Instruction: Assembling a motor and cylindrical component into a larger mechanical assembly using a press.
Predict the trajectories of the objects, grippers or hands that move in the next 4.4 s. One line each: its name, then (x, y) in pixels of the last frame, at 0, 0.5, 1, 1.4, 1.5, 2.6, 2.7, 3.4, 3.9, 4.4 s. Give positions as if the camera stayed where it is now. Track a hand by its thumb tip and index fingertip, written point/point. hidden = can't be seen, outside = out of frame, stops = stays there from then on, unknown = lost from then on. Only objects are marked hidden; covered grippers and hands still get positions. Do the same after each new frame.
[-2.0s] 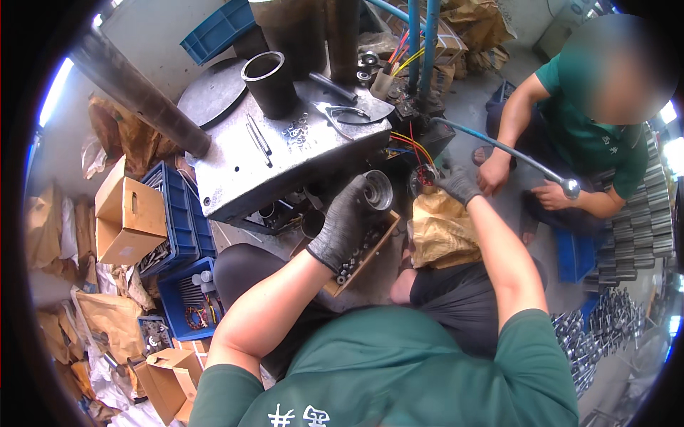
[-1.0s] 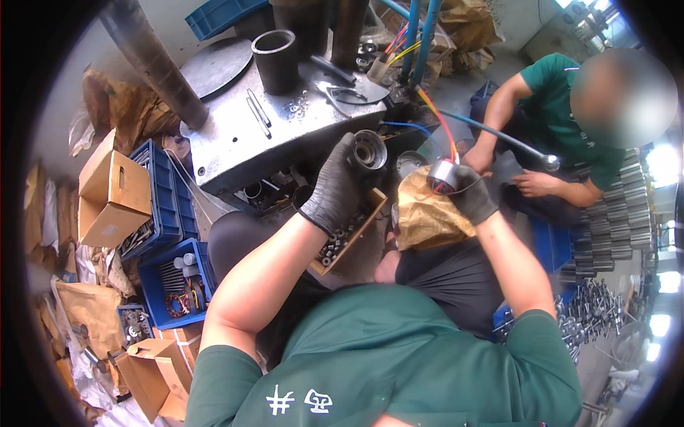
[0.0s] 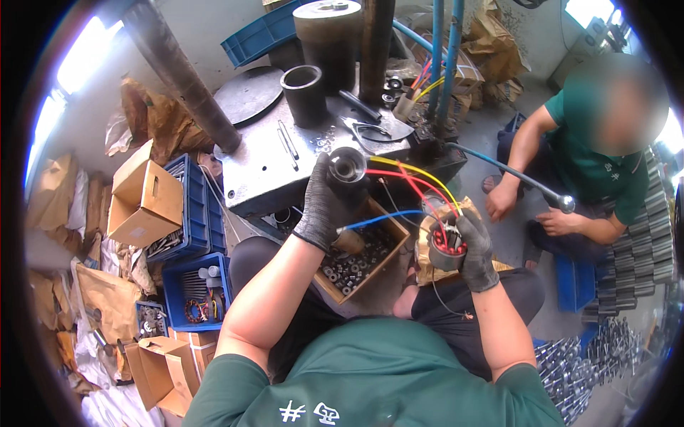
round silver motor end cap: (346, 165) (340, 164) (340, 164) (400, 214) (393, 210) (347, 170) (346, 170) (338, 170) stops
motor stator with coloured wires: (448, 249) (444, 256) (439, 260) (427, 254) (428, 255) (431, 257) (431, 257) (430, 254) (425, 255) (421, 265)
left hand: (324, 154)/(354, 159) (315, 152)/(346, 155) (314, 162)/(355, 152) (398, 220)/(408, 196) (389, 210)/(402, 194) (319, 159)/(349, 158) (318, 159)/(349, 158) (311, 163)/(340, 159) (330, 169)/(346, 163) (317, 165)/(335, 158)
right hand: (468, 217)/(449, 215) (457, 232)/(445, 224) (449, 234)/(442, 229) (438, 221)/(431, 218) (441, 218)/(433, 215) (442, 234)/(435, 229) (440, 234)/(434, 228) (435, 237)/(436, 230) (428, 242)/(429, 233) (420, 250)/(417, 230)

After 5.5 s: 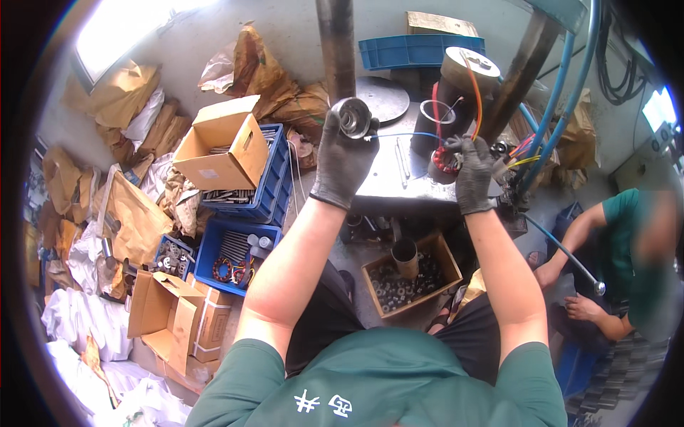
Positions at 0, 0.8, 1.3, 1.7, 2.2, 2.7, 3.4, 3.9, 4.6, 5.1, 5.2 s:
round silver motor end cap: (352, 117) (256, 120) (330, 127) (351, 133) (367, 143) (384, 158) (403, 171) (404, 169) (412, 128) (386, 169) (387, 168)
motor stator with coloured wires: (446, 164) (366, 177) stops
left hand: (322, 113)/(351, 107) (227, 135)/(257, 109) (293, 131)/(325, 116) (323, 135)/(352, 123) (374, 162)/(362, 126) (401, 184)/(375, 127) (419, 199)/(399, 140) (414, 183)/(411, 153) (417, 111)/(414, 102) (409, 98)/(408, 94) (395, 105)/(396, 99)
right hand: (467, 140)/(462, 136) (390, 133)/(384, 134) (396, 122)/(385, 108) (384, 143)/(385, 144) (383, 146)/(385, 148) (398, 166)/(395, 146) (423, 162)/(416, 139) (406, 175)/(407, 143) (389, 154)/(402, 104) (379, 177)/(382, 153) (378, 178)/(386, 153)

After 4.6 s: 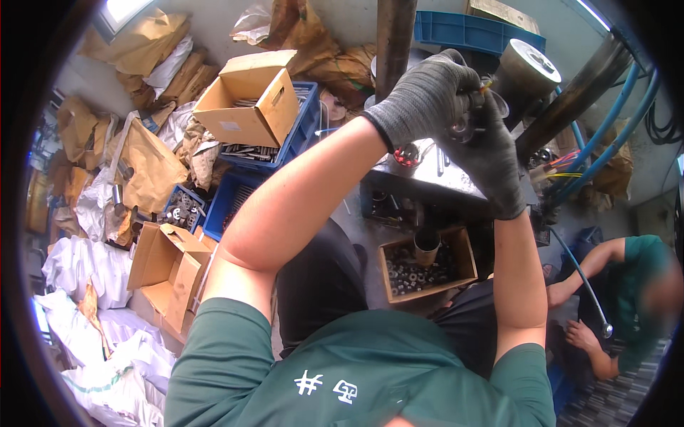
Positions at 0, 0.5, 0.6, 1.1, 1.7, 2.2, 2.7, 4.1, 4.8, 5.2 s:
round silver motor end cap: (467, 117) (427, 153) (428, 152) (434, 153) (433, 155) (429, 158) (436, 150) (431, 146) (437, 154) (422, 138)
left hand: (476, 100)/(473, 89) (469, 84)/(466, 79) (451, 88)/(452, 81) (395, 140)/(395, 133) (409, 136)/(396, 123) (430, 122)/(435, 114) (412, 137)/(415, 127) (413, 142)/(416, 136) (430, 129)/(435, 120) (427, 99)/(431, 86)
right hand: (436, 140)/(460, 89) (419, 161)/(425, 134) (417, 161)/(429, 136) (418, 163)/(435, 129) (418, 167)/(442, 130) (415, 166)/(438, 132) (426, 159)/(442, 134) (434, 159)/(451, 126) (419, 161)/(443, 118) (407, 149)/(418, 121)

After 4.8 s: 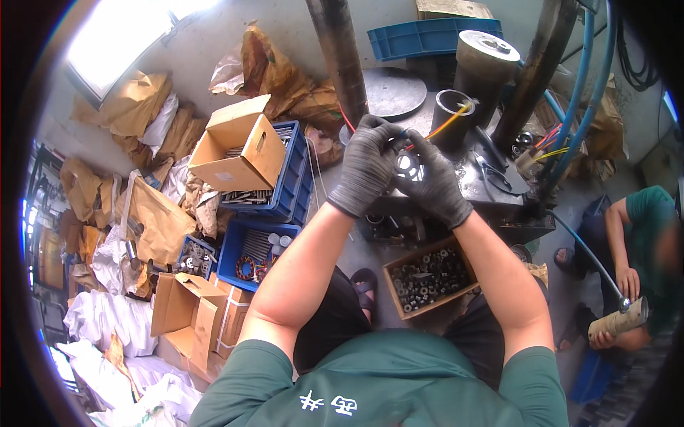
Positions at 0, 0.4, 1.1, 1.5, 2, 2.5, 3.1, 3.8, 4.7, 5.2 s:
round silver motor end cap: (409, 168) (395, 155) (398, 148) (403, 146) (408, 147) (426, 141) (427, 138) (425, 142) (426, 139) (420, 139)
left hand: (398, 145)/(400, 135) (385, 118)/(387, 104) (357, 125)/(367, 116) (369, 142)/(374, 126) (376, 140)/(380, 129) (390, 142)/(394, 138) (399, 146)/(398, 146) (399, 143)/(394, 139) (401, 140)/(397, 140) (400, 141)/(401, 140)
right hand: (393, 178)/(408, 131) (381, 169)/(387, 140) (395, 157)/(399, 138) (409, 145)/(406, 133) (425, 141)/(412, 133) (443, 135)/(418, 131) (446, 132)/(420, 129) (443, 130)/(417, 131) (446, 126)/(416, 127) (436, 134)/(415, 131)

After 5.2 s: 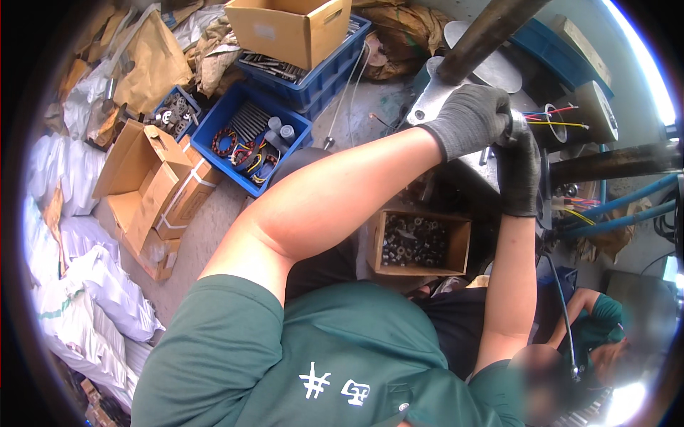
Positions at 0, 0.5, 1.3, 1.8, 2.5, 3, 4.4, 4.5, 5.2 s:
round silver motor end cap: (512, 127) (494, 125) (473, 127) (464, 130) (464, 105) (518, 178) (532, 251) (529, 253) (527, 257)
motor stator with coloured wires: hidden (460, 142) (444, 138) (445, 140) (488, 138) (537, 220) (537, 281) stops
left hand: (502, 117)/(500, 116) (457, 131)/(456, 118) (450, 147)/(452, 114) (451, 143)/(450, 113) (475, 131)/(471, 99) (515, 195)/(528, 169) (533, 273)/(532, 238) (540, 256)/(533, 239) (542, 258)/(540, 241)
right hand: (531, 136)/(511, 116) (491, 133)/(501, 112) (460, 137)/(485, 102) (451, 142)/(505, 104) (452, 149)/(496, 124) (496, 220)/(552, 203) (510, 278)/(553, 265) (510, 279)/(553, 267) (503, 278)/(553, 269)

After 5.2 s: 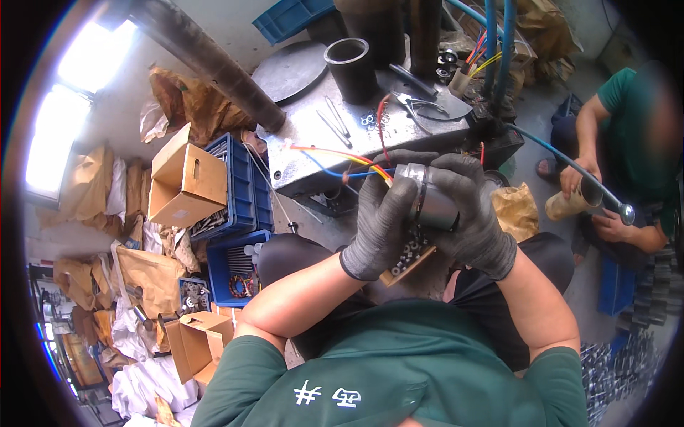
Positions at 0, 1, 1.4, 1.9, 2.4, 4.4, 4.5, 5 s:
round silver motor end cap: (408, 189) (397, 222) (399, 233) (400, 228) (400, 255) (452, 137) (441, 122) (405, 60)
motor stator with coloured wires: (439, 204) (426, 226) (424, 236) (427, 228) (421, 251) (482, 146) (477, 131) (455, 57)
brown cardboard tube: (572, 201) (572, 201) (572, 201) (572, 201) (572, 201) (564, 185) (568, 184) (493, 224)
left hand: (406, 181)/(420, 154) (397, 184)/(419, 164) (397, 201)/(417, 181) (403, 200)/(423, 193) (393, 224)/(417, 213) (500, 166)/(489, 138) (469, 132)/(492, 125) (452, 63)/(449, 40)
right hand: (429, 220)/(437, 171) (407, 251)/(419, 202) (404, 258)/(417, 212) (424, 211)/(418, 205) (419, 236)/(413, 227) (543, 187)/(570, 177) (551, 188)/(573, 183) (477, 234)/(505, 192)

